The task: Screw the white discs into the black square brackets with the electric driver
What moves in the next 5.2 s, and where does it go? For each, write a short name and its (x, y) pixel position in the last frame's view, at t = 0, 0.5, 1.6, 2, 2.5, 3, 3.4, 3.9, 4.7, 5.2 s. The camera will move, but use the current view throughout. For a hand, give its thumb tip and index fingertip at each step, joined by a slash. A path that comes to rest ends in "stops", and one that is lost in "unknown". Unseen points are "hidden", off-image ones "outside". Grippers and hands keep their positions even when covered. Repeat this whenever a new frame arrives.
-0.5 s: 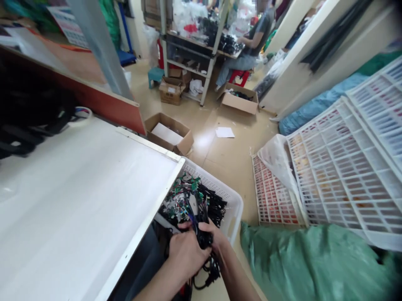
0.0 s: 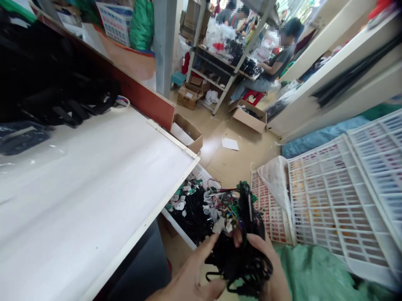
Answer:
bundle of black power cords with discs and circuit boards: (242, 242) (334, 217) (155, 162) (151, 161) (145, 162) (143, 164) (127, 177) (134, 184) (144, 165) (67, 211)
left hand: (216, 274)/(215, 234) (230, 223)/(200, 157) (83, 155)/(64, 131) (75, 170)/(69, 139) (91, 272)/(99, 234) (117, 199)/(121, 162) (81, 179)/(89, 150) (27, 166)/(88, 170) (88, 128)/(96, 129) outside

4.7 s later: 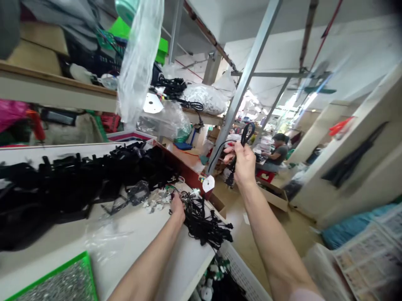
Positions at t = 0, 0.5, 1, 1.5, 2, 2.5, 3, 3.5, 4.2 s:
white disc with wired circuit board and cord: (209, 183) (203, 204) (149, 277) (129, 264) (139, 270) (136, 267) (129, 291) (135, 245) (144, 257)
left hand: (183, 194)/(182, 195) (180, 206)/(174, 190) (138, 281)/(142, 274) (135, 257)/(133, 251) (141, 248)/(140, 251) (137, 272)/(140, 272) (131, 269)/(127, 287) (124, 252)/(126, 261) (134, 260)/(137, 269)
right hand: (240, 141)/(233, 145) (229, 149)/(221, 152) (193, 208)/(192, 212) (176, 241)/(177, 237) (137, 285)/(137, 276) (145, 280)/(143, 283) (141, 290)/(137, 295) (145, 276)/(143, 281) (138, 287)/(135, 269)

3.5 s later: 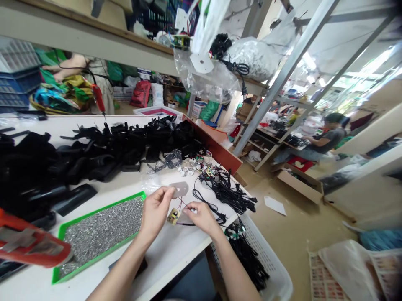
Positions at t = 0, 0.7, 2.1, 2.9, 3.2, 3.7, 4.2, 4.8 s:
white disc with wired circuit board and cord: (178, 190) (185, 198) (136, 274) (131, 268) stops
black square bracket: (128, 266) (128, 266) (118, 272) (122, 267) stops
left hand: (173, 190)/(174, 198) (180, 197)/(181, 204) (114, 296)/(105, 273) (127, 286)/(123, 259) (127, 285)/(123, 258) (126, 268)/(125, 257) (130, 264)/(128, 255) (129, 265)/(126, 256)
right hand: (185, 212)/(183, 214) (182, 215)/(178, 205) (148, 274)/(140, 274) (143, 274)/(133, 270) (143, 271)/(133, 267) (138, 276)/(134, 270) (143, 278)/(138, 268) (140, 283)/(140, 289)

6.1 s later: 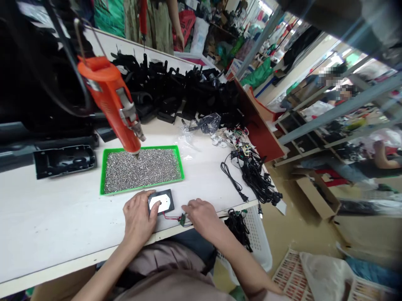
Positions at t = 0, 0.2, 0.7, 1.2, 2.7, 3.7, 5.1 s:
black square bracket: (161, 202) (161, 202) (160, 205) (156, 206) stops
orange electric screwdriver: (112, 102) (112, 102) (112, 102) (112, 102) (203, 154) (165, 216) (222, 188)
left hand: (157, 201)/(154, 193) (157, 202)/(155, 193) (152, 204)/(155, 193) (148, 210)/(151, 192) (129, 194)/(129, 205) (143, 210)/(143, 213) (156, 214)/(152, 197)
right hand: (192, 211)/(184, 209) (187, 199)/(179, 194) (163, 204)/(165, 197) (156, 209)/(155, 203) (177, 190)/(166, 154) (142, 234)/(136, 195) (196, 203)/(187, 170)

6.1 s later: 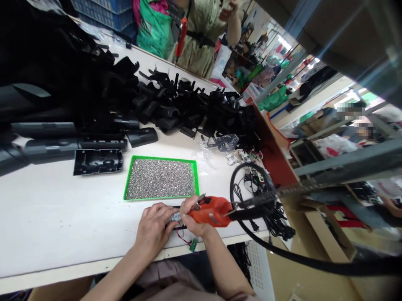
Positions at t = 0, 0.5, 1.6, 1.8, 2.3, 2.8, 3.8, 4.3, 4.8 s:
orange electric screwdriver: (209, 212) (264, 199) (240, 204) (239, 218) (238, 231) (274, 222) (212, 211) (249, 212) (235, 231)
left hand: (175, 219)/(179, 211) (170, 196)/(172, 186) (161, 195)/(156, 205) (166, 211)/(164, 214) (168, 216)/(168, 221) (164, 185)/(162, 176) (176, 215)/(181, 214) (177, 215)/(178, 215) (164, 218)/(165, 221)
right hand: (177, 216)/(185, 213) (225, 199)/(227, 179) (207, 207)/(205, 186) (210, 227)/(204, 196) (205, 236)/(202, 203) (238, 230)/(229, 200) (182, 216)/(188, 213) (210, 217)/(210, 195) (197, 237)/(197, 205)

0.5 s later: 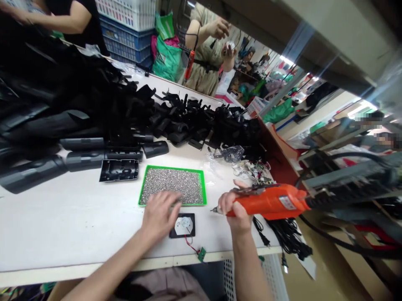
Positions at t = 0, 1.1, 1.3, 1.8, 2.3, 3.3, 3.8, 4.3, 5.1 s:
orange electric screwdriver: (265, 202) (240, 203) (239, 213) (239, 224) (270, 219) (218, 216) (250, 213) (236, 226) (238, 228)
left hand: (180, 201)/(181, 192) (173, 199)/(168, 209) (176, 216)/(174, 219) (177, 221)/(178, 225) (175, 191)/(173, 183) (185, 220)/(190, 221) (186, 219)/(187, 220) (174, 223)/(175, 225) (180, 225)/(181, 227)
right hand: (230, 202)/(231, 185) (213, 205)/(212, 188) (215, 220)/(211, 196) (211, 228)/(209, 202) (240, 226)/(233, 202) (191, 219)/(197, 217) (216, 217)/(216, 198) (205, 230)/(204, 204) (210, 232)/(208, 210)

